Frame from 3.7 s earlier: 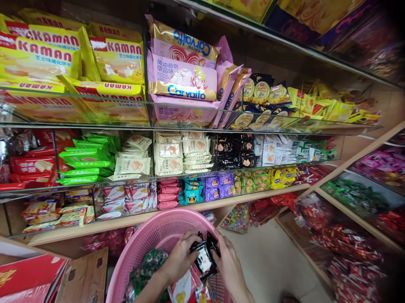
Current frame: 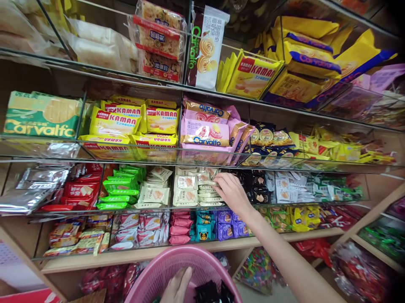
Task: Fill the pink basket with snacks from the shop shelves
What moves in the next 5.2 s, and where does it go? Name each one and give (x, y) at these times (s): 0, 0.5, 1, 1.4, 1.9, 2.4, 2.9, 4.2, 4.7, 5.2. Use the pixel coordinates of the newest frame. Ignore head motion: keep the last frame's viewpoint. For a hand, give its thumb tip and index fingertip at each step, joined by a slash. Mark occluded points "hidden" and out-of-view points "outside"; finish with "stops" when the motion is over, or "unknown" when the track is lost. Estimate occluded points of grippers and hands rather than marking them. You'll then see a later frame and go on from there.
small bunch of cream wafer packets: hidden (188, 241) (176, 255) (178, 258) (175, 257) (173, 256) (171, 254) (195, 264) (193, 267) (186, 274)
right hand: (216, 186)/(213, 183) (192, 244)/(192, 242) (178, 222)/(180, 221) (186, 185)/(195, 177) (186, 182)/(195, 173) (189, 188)/(193, 181) (201, 202)/(203, 191) (206, 262)/(204, 251) (205, 267)/(204, 258) (204, 265)/(200, 252)

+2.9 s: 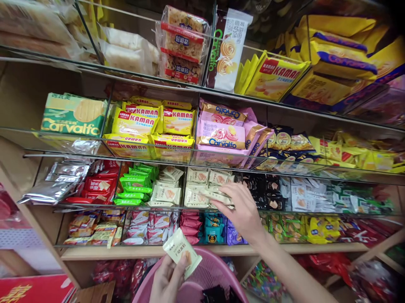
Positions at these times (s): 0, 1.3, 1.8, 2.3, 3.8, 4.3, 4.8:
small bunch of cream wafer packets: (182, 253) (206, 266) (203, 268) (197, 275) hidden hidden (192, 279)
left hand: (185, 255)/(186, 242) (214, 286)/(210, 258) (209, 286)/(203, 262) (200, 277)/(201, 261) unknown
right hand: (215, 203)/(217, 192) (217, 265)/(214, 253) (215, 269)/(214, 261) (215, 267)/(211, 254) (202, 178)/(199, 170) (201, 179)/(201, 170) (207, 189)/(206, 178)

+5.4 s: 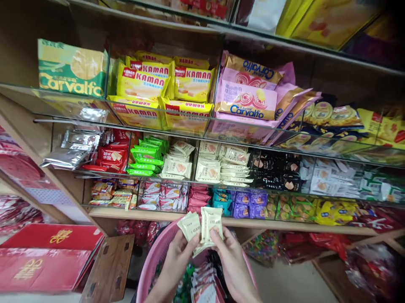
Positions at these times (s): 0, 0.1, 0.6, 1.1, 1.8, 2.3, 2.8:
small bunch of cream wafer packets: (199, 229) (200, 230) (197, 232) (198, 242) (203, 247) (203, 250) (204, 245)
left hand: (199, 237)/(197, 219) (197, 236)/(197, 219) (199, 236)/(200, 222) (204, 248)/(206, 235) (206, 225)/(208, 216) (208, 230)/(208, 232) (208, 260)/(206, 239)
right hand: (214, 231)/(210, 221) (212, 233)/(208, 222) (204, 239)/(200, 226) (232, 244)/(235, 229) (250, 263)/(252, 251) (252, 263)/(255, 253) (249, 264)/(252, 254)

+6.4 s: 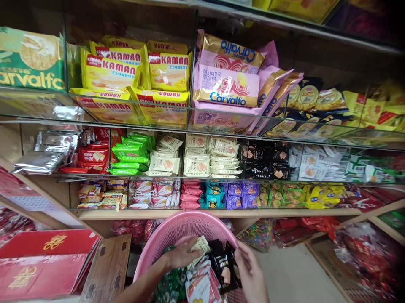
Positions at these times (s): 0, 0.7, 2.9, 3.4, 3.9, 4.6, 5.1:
thick stack of cream wafer packets: (223, 166) (223, 166) (222, 160) (225, 206) (211, 228) (203, 227) (195, 250)
left hand: (201, 251)/(199, 238) (199, 243)/(198, 227) unknown
right hand: (238, 252)/(237, 243) (226, 175)/(223, 150) (225, 165)/(222, 138) (234, 206)/(233, 189) (221, 220)/(205, 215) (208, 236)/(202, 224) (214, 250)/(197, 236)

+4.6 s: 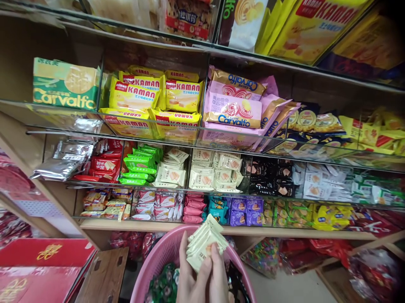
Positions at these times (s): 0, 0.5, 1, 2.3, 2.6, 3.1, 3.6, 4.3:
thick stack of cream wafer packets: (206, 243) (198, 268) (201, 290) (208, 263) (208, 264) (206, 265) (202, 264) (204, 260)
left hand: (203, 255)/(184, 234) (191, 277)/(199, 233) outside/(217, 249) (201, 258)/(194, 228) (206, 268)/(197, 233) (201, 265)/(193, 230) (197, 260)/(189, 225) (202, 269)/(193, 226)
right hand: (212, 254)/(206, 240) (219, 269)/(201, 253) (214, 285)/(198, 269) (210, 260)/(203, 253) (213, 256)/(202, 250) (213, 257)/(202, 251) (213, 253)/(197, 249) (214, 250)/(198, 244)

